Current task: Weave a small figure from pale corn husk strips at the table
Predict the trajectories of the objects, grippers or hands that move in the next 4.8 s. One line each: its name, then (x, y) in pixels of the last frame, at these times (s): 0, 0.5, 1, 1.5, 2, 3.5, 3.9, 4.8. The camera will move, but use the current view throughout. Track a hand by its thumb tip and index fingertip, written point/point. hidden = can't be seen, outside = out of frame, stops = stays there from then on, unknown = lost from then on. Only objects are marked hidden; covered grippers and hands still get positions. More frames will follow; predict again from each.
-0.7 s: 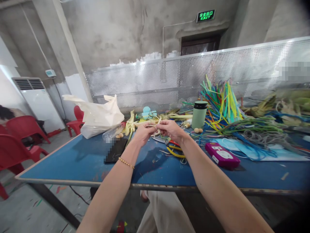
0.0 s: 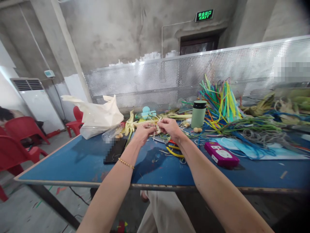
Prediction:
small woven pale corn husk figure: (157, 127) (155, 128) (155, 128) (151, 128) (151, 128) (152, 125) stops
left hand: (160, 128)/(155, 127) (157, 126)/(153, 126) (157, 127)/(152, 126) (154, 124)/(150, 124) (155, 124)/(149, 125) (154, 124)/(150, 123) (156, 125)/(153, 125) (154, 126)/(153, 127)
right hand: (155, 123)/(160, 126) (154, 127)/(157, 130) (156, 126)/(158, 129) (153, 127)/(159, 133) (152, 132)/(155, 137) (157, 122)/(158, 127) (154, 125)/(155, 127) (153, 127)/(156, 125)

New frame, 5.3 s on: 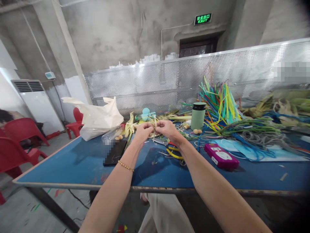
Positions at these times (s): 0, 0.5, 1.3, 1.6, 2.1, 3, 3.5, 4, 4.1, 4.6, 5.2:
left hand: (154, 129)/(153, 129) (155, 128)/(154, 129) (154, 128)/(154, 129) (153, 127)/(153, 128) (158, 132)/(155, 133) (158, 130)/(155, 133) (159, 134)/(156, 135) (159, 131)/(152, 135) (159, 132)/(153, 135) (158, 134)/(154, 136) (157, 130)/(154, 133)

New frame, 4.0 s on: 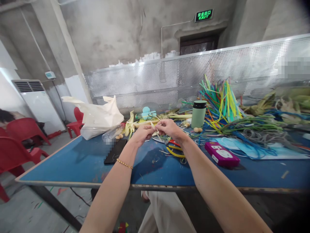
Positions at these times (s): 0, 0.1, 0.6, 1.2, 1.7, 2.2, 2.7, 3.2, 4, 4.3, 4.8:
left hand: (159, 129)/(152, 133) (159, 130)/(153, 134) (158, 132)/(155, 134) (157, 129)/(155, 131) (157, 129)/(154, 127) (157, 128)/(152, 123) (158, 129)/(153, 124) (158, 127)/(153, 124) (158, 127)/(155, 130) stops

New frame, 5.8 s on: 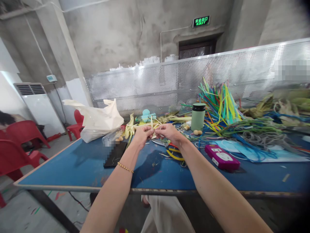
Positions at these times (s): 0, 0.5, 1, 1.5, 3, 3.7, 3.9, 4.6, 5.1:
right hand: (153, 132)/(157, 134) (154, 133)/(156, 134) (155, 129)/(156, 130) (157, 131)/(155, 128) (155, 127)/(157, 131) stops

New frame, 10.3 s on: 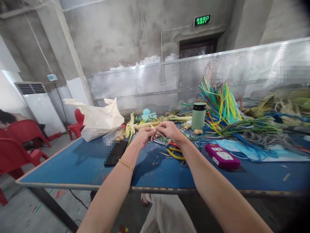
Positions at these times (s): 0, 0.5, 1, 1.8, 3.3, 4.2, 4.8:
left hand: (159, 130)/(156, 133) (159, 131)/(157, 132) (156, 127)/(153, 129) (157, 129)/(153, 131) (158, 130)/(155, 134) (152, 124)/(150, 126) (156, 126)/(154, 127)
right hand: (155, 128)/(158, 131) (154, 127)/(156, 131) (153, 128)/(156, 131) (154, 131)/(156, 132) (155, 128)/(157, 131) (160, 122)/(159, 126) (154, 127)/(156, 132)

